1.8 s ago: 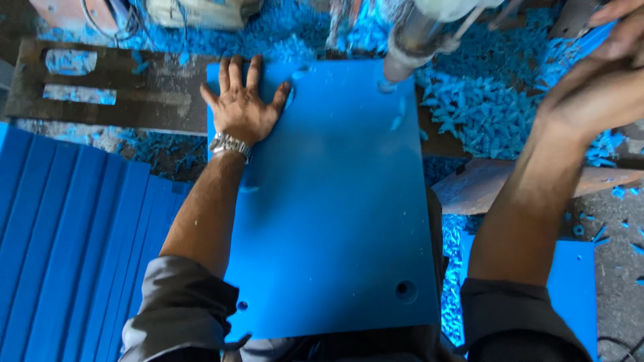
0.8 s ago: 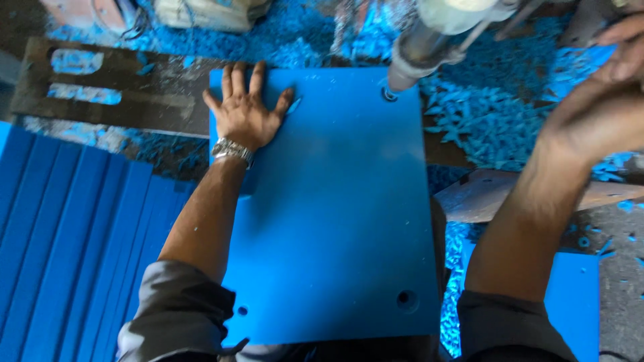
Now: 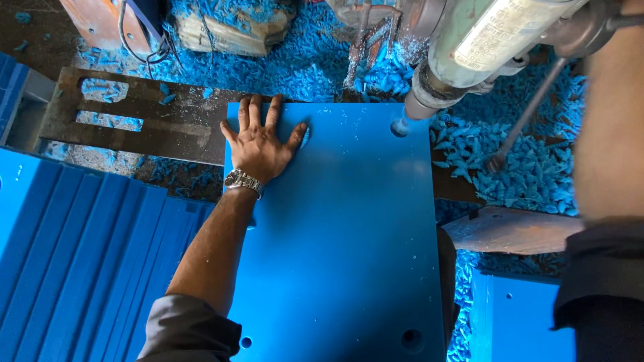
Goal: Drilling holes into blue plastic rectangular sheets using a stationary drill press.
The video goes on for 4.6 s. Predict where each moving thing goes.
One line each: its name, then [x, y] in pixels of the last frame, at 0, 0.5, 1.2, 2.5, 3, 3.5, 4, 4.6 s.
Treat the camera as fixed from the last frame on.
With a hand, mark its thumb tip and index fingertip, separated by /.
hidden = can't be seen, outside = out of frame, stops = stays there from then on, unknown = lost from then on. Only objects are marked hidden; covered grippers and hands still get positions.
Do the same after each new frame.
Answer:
blue plastic sheet with corner holes: [334, 236] [331, 235] [338, 224] [322, 232] [329, 244] [330, 234] [326, 229] [329, 249]
metal drill press feed handle: [543, 88] [551, 78] [571, 67] [561, 81] [561, 82] [564, 89] [565, 88] [560, 93]
left hand: [304, 126]/[278, 94] [303, 127]/[274, 93] outside/[454, 353] outside/[185, 354] outside/[208, 337] outside/[210, 331] outside/[205, 336] [289, 283]/[263, 244]
right hand: [584, 1]/[538, 32] [546, 117]/[515, 147] [576, 94]/[534, 120] [566, 104]/[526, 127] [569, 106]/[527, 129] [569, 113]/[527, 133] stops

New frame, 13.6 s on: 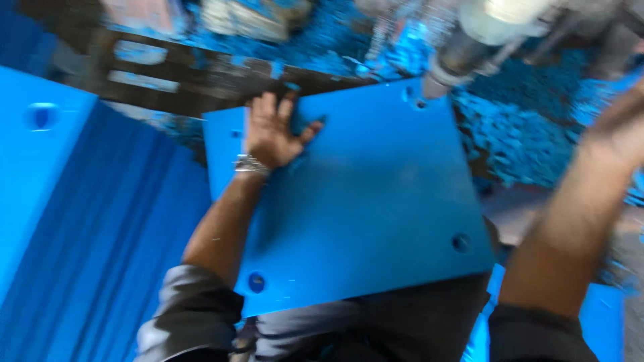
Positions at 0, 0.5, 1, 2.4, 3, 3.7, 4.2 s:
blue plastic sheet with corner holes: [344, 191] [379, 198] [361, 208] [337, 203] [344, 224] [349, 230] [352, 231]
metal drill press feed handle: hidden hidden hidden [524, 64] [557, 55] stops
left hand: [320, 128]/[295, 91] [336, 134]/[310, 95] [323, 138]/[300, 100] [308, 146]/[282, 106] [323, 158]/[297, 119] [330, 163]/[306, 121] [332, 167]/[308, 123]

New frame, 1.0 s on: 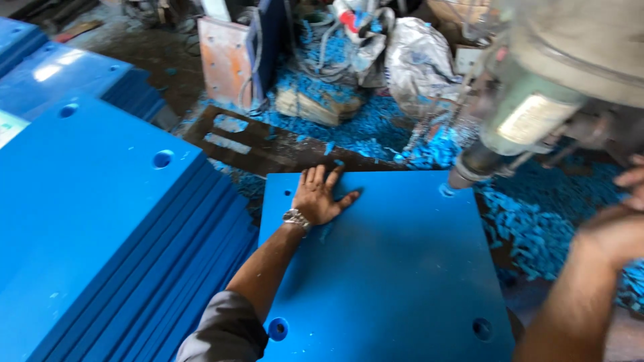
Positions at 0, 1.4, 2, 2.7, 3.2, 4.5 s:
blue plastic sheet with corner holes: [380, 266] [359, 257] [363, 277] [366, 284] [370, 284] [368, 275]
metal drill press feed handle: hidden [534, 161] [558, 158] stops
left hand: [354, 198]/[339, 164] [341, 201]/[324, 166] [353, 213]/[336, 178] [358, 218]/[343, 181] [360, 221]/[345, 182] outside/[384, 347]

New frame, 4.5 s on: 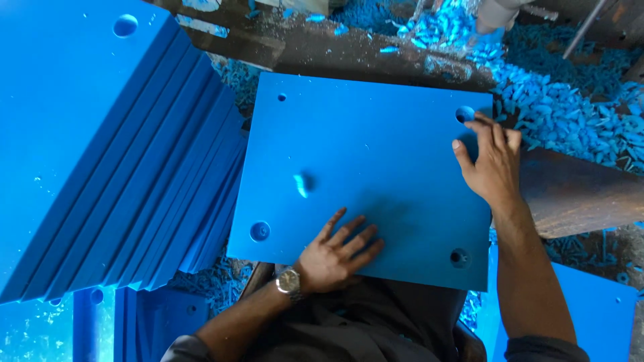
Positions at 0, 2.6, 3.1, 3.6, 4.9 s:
blue plastic sheet with corner holes: [364, 179] [324, 156] [330, 160] [322, 169] [380, 156]
metal drill press feed handle: [585, 28] [580, 23] [593, 21] [599, 8] [593, 13]
left hand: [358, 274]/[380, 240] [267, 191]/[227, 166] [265, 192]/[228, 163] [243, 186]/[222, 155] [298, 151]/[282, 132]
right hand: [455, 143]/[469, 122] outside outside [592, 29]/[557, 44] [590, 28]/[555, 41]

